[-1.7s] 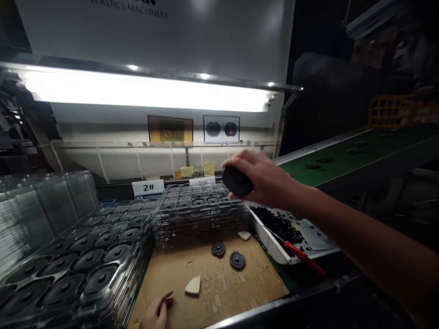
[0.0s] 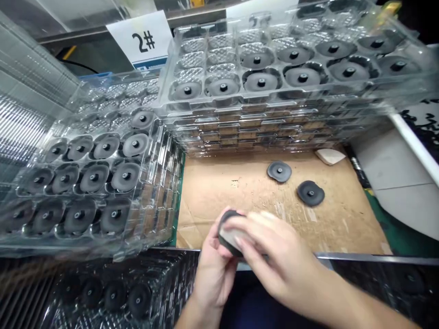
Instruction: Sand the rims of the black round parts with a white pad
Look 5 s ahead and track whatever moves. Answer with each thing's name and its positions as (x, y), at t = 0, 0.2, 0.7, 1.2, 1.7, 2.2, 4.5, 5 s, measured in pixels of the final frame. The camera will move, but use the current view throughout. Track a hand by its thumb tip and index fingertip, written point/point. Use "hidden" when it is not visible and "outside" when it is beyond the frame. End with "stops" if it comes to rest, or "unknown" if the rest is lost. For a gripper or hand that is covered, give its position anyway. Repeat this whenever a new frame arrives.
black round plastic part: (231, 232) (236, 243) (266, 256) (255, 250) (245, 245) (232, 230) (260, 258) (257, 260)
white wedge-shaped sanding pad: (232, 237) (241, 270) (265, 233) (255, 239) (259, 218) (250, 232) (278, 218) (261, 233)
left hand: (234, 242)/(230, 212) (243, 262)/(233, 215) (254, 275)/(250, 222) unknown
right hand: (236, 243)/(218, 235) (250, 264)/(228, 251) (295, 264)/(265, 257) (276, 248)/(249, 242) (258, 226)/(249, 214) (253, 225)/(245, 220) (279, 230)/(262, 223) (269, 240)/(240, 244)

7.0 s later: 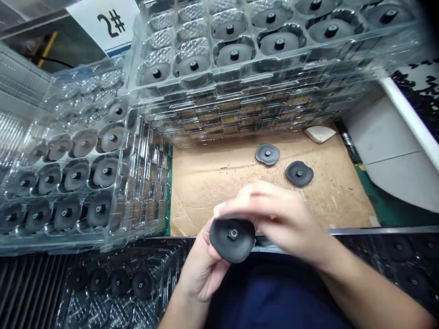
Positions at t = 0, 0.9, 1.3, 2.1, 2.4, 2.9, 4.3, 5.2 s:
black round plastic part: (233, 238) (228, 234) (222, 227) (231, 228) (238, 234) (240, 250) (225, 220) (218, 238)
white wedge-shaped sanding pad: (225, 211) (224, 207) (263, 242) (212, 247) (245, 251) (233, 229) (251, 220) (210, 217)
left hand: (230, 244)/(235, 212) (219, 248)/(224, 208) (216, 252)/(215, 203) (242, 255)/(238, 212) (230, 257)/(234, 209) (227, 257)/(240, 211) (210, 227)/(223, 199) (233, 253)/(238, 211)
right hand: (242, 209)/(221, 215) (237, 217)/(217, 213) (263, 238)/(251, 234) (234, 257)/(208, 252) (259, 253)/(239, 265) (258, 233)/(231, 239) (251, 210)/(244, 210) (237, 241)/(210, 227)

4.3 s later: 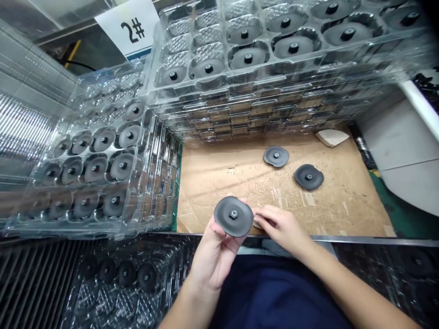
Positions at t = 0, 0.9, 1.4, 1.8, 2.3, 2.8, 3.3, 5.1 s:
black round plastic part: (233, 217) (226, 233) (230, 242) (234, 252) (239, 265) outside (212, 294) (231, 257)
white wedge-shaped sanding pad: (258, 220) (218, 211) (233, 240) (240, 213) (262, 203) (262, 202) (262, 203) (216, 220)
left hand: (219, 221)/(231, 197) (242, 247)/(246, 210) unknown
right hand: (258, 211)/(250, 210) (247, 234)/(220, 220) (259, 234)/(233, 242) (261, 214)/(240, 219) (259, 204)/(259, 197) (260, 206)/(259, 197) (257, 206)/(257, 195) (214, 238)/(197, 233)

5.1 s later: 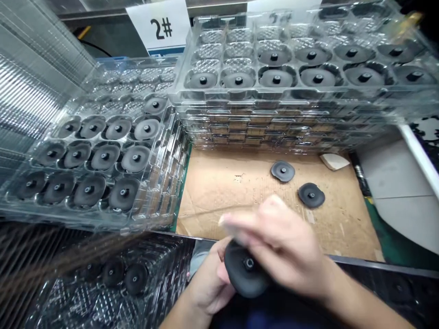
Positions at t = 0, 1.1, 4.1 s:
black round plastic part: (248, 267) (263, 238) (237, 60)
white wedge-shaped sanding pad: (233, 228) (234, 214) (234, 214)
left hand: (232, 271)/(251, 238) (237, 233)/(245, 233) outside/(251, 278)
right hand: (241, 246)/(219, 239) (287, 244)/(264, 242) outside

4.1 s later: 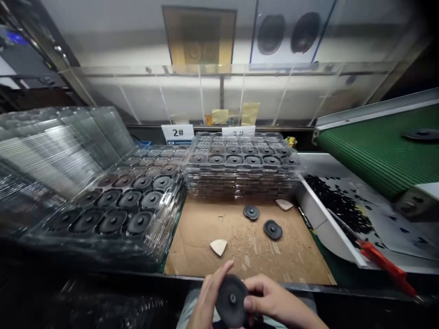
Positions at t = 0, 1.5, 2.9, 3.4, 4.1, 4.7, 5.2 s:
black round plastic part: (233, 300) (209, 231) hidden (228, 243) (217, 241) (228, 243) (241, 246)
white wedge-shaped sanding pad: (219, 247) (200, 230) (229, 229) (248, 237) (245, 238) (235, 250) (235, 225)
left hand: (242, 322)/(224, 264) (204, 234)/(206, 227) unknown
right hand: (245, 303)/(241, 315) (208, 233)/(200, 223) (244, 228)/(233, 232) (248, 240)/(240, 233) (241, 237)/(234, 233) (232, 238)/(223, 239) (244, 232)/(234, 228)

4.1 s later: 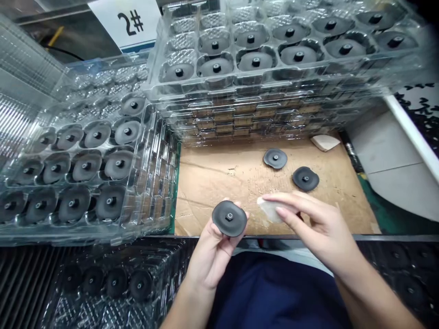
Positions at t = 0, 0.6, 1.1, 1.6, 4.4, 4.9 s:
black round plastic part: (229, 218) (248, 223) (278, 243) hidden (286, 244) (267, 235)
white wedge-shaped sanding pad: (272, 209) (271, 259) (271, 215) hidden (299, 198) (256, 232)
left hand: (221, 223)/(227, 202) (261, 225)/(249, 198) (292, 249)/(275, 210) unknown
right hand: (267, 210)/(255, 203) (263, 238)/(243, 237) (293, 236)/(268, 226) (294, 236)/(259, 237) (299, 197)/(284, 190) (292, 239)/(265, 227)

